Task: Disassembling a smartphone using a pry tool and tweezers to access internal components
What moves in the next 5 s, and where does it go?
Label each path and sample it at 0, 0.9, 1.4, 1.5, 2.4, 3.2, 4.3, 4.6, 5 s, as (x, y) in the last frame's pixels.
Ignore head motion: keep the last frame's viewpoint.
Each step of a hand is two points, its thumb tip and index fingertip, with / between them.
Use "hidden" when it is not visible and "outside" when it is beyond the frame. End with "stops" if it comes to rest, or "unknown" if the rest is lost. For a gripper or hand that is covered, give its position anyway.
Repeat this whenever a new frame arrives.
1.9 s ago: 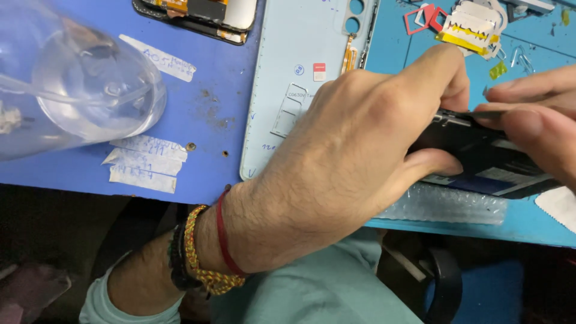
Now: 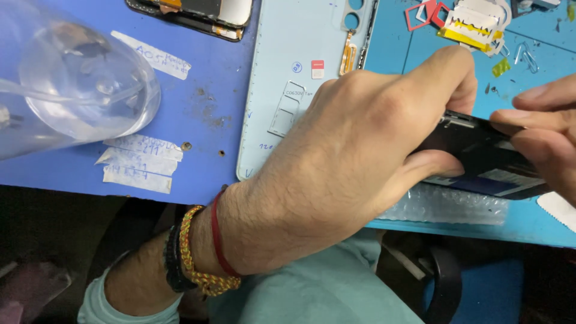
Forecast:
black smartphone without back cover: (474, 155) (477, 157) (484, 154) (473, 154) (477, 157) outside outside outside outside
thin metal blade pry tool: (527, 131) (521, 122) (498, 113) (495, 111) (497, 111) outside outside outside outside
left hand: (454, 172)/(447, 111) (455, 173)/(448, 109) (458, 168)/(450, 108) (455, 163)/(449, 107) (460, 163)/(450, 110) (554, 175)/outside outside outside outside
right hand: (527, 131)/(528, 92) (520, 118)/(485, 105) unknown

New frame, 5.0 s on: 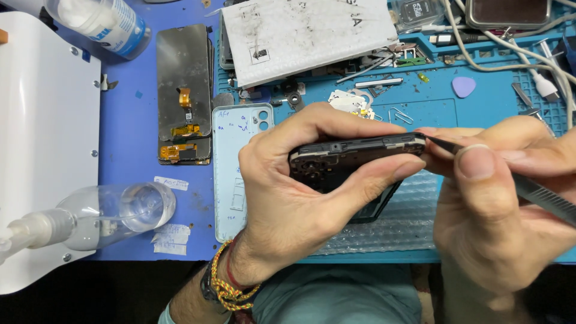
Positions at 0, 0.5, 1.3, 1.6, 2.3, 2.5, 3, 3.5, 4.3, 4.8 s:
black smartphone without back cover: (353, 162) (351, 166) (354, 172) (353, 172) (353, 173) (352, 176) (354, 179) (353, 179) (338, 181) (348, 182)
thin metal blade pry tool: (522, 185) (531, 172) (547, 161) (550, 160) (538, 132) (542, 129) (531, 124) (504, 136) (463, 136) (476, 136)
left hand: (411, 164)/(389, 132) (409, 170)/(388, 137) (412, 180)/(392, 145) (413, 181)/(393, 147) (407, 185)/(389, 153) (405, 186)/(386, 155) (403, 191)/(381, 164) (402, 193)/(382, 164) (387, 195)/(364, 170) (391, 200)/(371, 174)
right hand: (480, 150)/(513, 155) (489, 147)/(511, 142) (509, 146)/(541, 129) (508, 143)/(538, 127) (492, 125)/(466, 129) (499, 124)/(470, 129) (498, 119)/(479, 135) (456, 131)/(443, 150) (414, 137)/(415, 146) (431, 132)/(429, 149)

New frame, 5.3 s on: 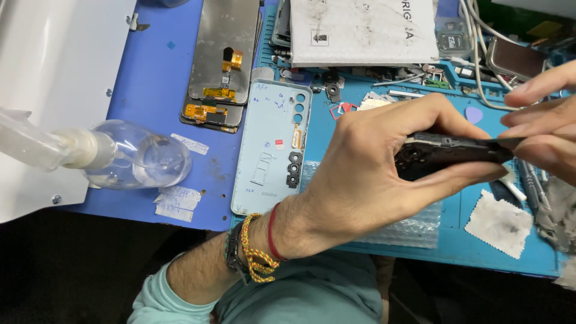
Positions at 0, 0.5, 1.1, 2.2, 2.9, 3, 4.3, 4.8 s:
black smartphone without back cover: (445, 155) (437, 154) (443, 155) (451, 154) (482, 182) (490, 184) (443, 193) (444, 192)
thin metal blade pry tool: (542, 143) (528, 139) (526, 139) (546, 146) (551, 157) (556, 168) (535, 233) (533, 226)
left hand: (493, 173)/(476, 144) (493, 175)/(465, 153) (496, 175)/(475, 150) (499, 173)/(480, 148) (524, 231)/(466, 140) (502, 234)/(460, 160) (433, 189)/(436, 174) (433, 189)/(437, 170)
right hand: (519, 140)/(505, 129) (491, 131)/(462, 135) (501, 135)/(483, 136) (536, 139)/(519, 127) (526, 161)/(503, 149) (548, 174)/(526, 158) (478, 199)/(502, 211) (486, 193)/(512, 205)

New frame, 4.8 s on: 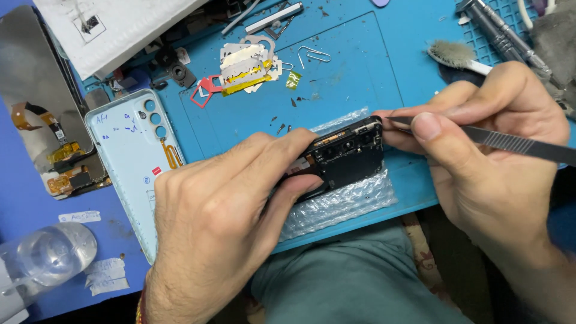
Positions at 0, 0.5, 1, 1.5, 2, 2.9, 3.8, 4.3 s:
black smartphone without back cover: (331, 164) (331, 161) (328, 162) (329, 164) (321, 174) (319, 177) stops
thin metal blade pry tool: (495, 140) (484, 136) (487, 137) (490, 110) (525, 82) (508, 118) (485, 123) (486, 117)
left hand: (315, 168)/(310, 138) (316, 165)/(309, 137) (315, 166)/(308, 137) (317, 167)/(311, 145) (302, 172)/(296, 173) (305, 182)/(298, 161) (308, 180)/(293, 167) (287, 177)/(286, 177)
right hand: (417, 116)/(459, 118) (413, 117)/(455, 115) (415, 116)/(455, 114) (486, 78)/(469, 72) (481, 87)/(445, 106) (440, 115)/(425, 114) (415, 119)/(409, 123) (421, 112)/(416, 118)

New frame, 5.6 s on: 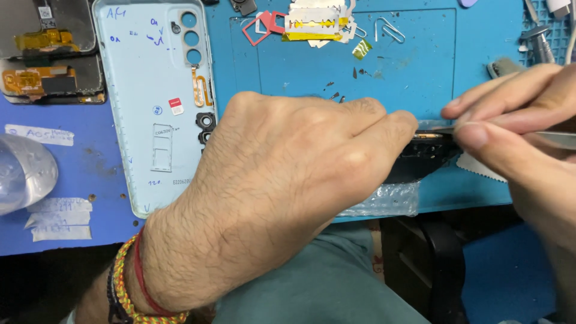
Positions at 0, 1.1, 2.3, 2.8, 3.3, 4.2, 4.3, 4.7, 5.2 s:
black smartphone without back cover: (416, 158) (410, 160) (343, 145) (351, 144) (353, 146) (349, 146) stops
thin metal blade pry tool: (533, 137) (519, 129) (541, 121) (549, 138) (545, 116) (539, 139) (540, 144) (536, 144) (522, 137)
left hand: (366, 137)/(366, 148) (361, 102)/(452, 15) (312, 134)/(313, 111) (312, 134)/(312, 106) (314, 138)/(314, 109) (317, 150)/(314, 119) (319, 140)/(316, 108) (320, 138)/(317, 105) (319, 141)/(313, 111)
right hand: (472, 124)/(489, 131) (449, 117)/(482, 120) (517, 124)/(523, 101) (566, 149)/(540, 127) outside/(559, 133) outside/(538, 124) (570, 165)/(538, 129) (569, 146)/(527, 129) (540, 150)/(520, 122)

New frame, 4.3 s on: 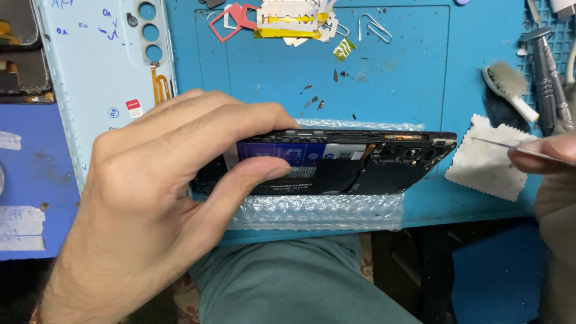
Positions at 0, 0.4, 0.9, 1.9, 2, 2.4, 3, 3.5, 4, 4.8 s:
black smartphone without back cover: (322, 164) (322, 162) (320, 165) (312, 169) (313, 170) (305, 173) (300, 182) (305, 182) (305, 179) (294, 182)
thin metal blade pry tool: (540, 154) (537, 154) (522, 147) (509, 137) (504, 137) (475, 133) (475, 125) (479, 128) (466, 127) (464, 127)
left hand: (290, 157)/(287, 120) (292, 154)/(289, 117) (290, 158)/(284, 124) (273, 159)/(279, 135) (273, 157)/(280, 136) (269, 159)/(277, 141) (266, 164)/(272, 147) (278, 164)/(266, 149) (283, 165)/(267, 148) (279, 171)/(262, 153)
right hand: (571, 179)/(539, 138) (571, 158)/(527, 138) (540, 161)/(520, 131) (520, 140)/(525, 115) (510, 136)/(515, 118) (461, 126)/(438, 123) (471, 118)/(441, 119) (478, 119)/(449, 128) (466, 126)/(476, 105) (461, 120)/(436, 119)

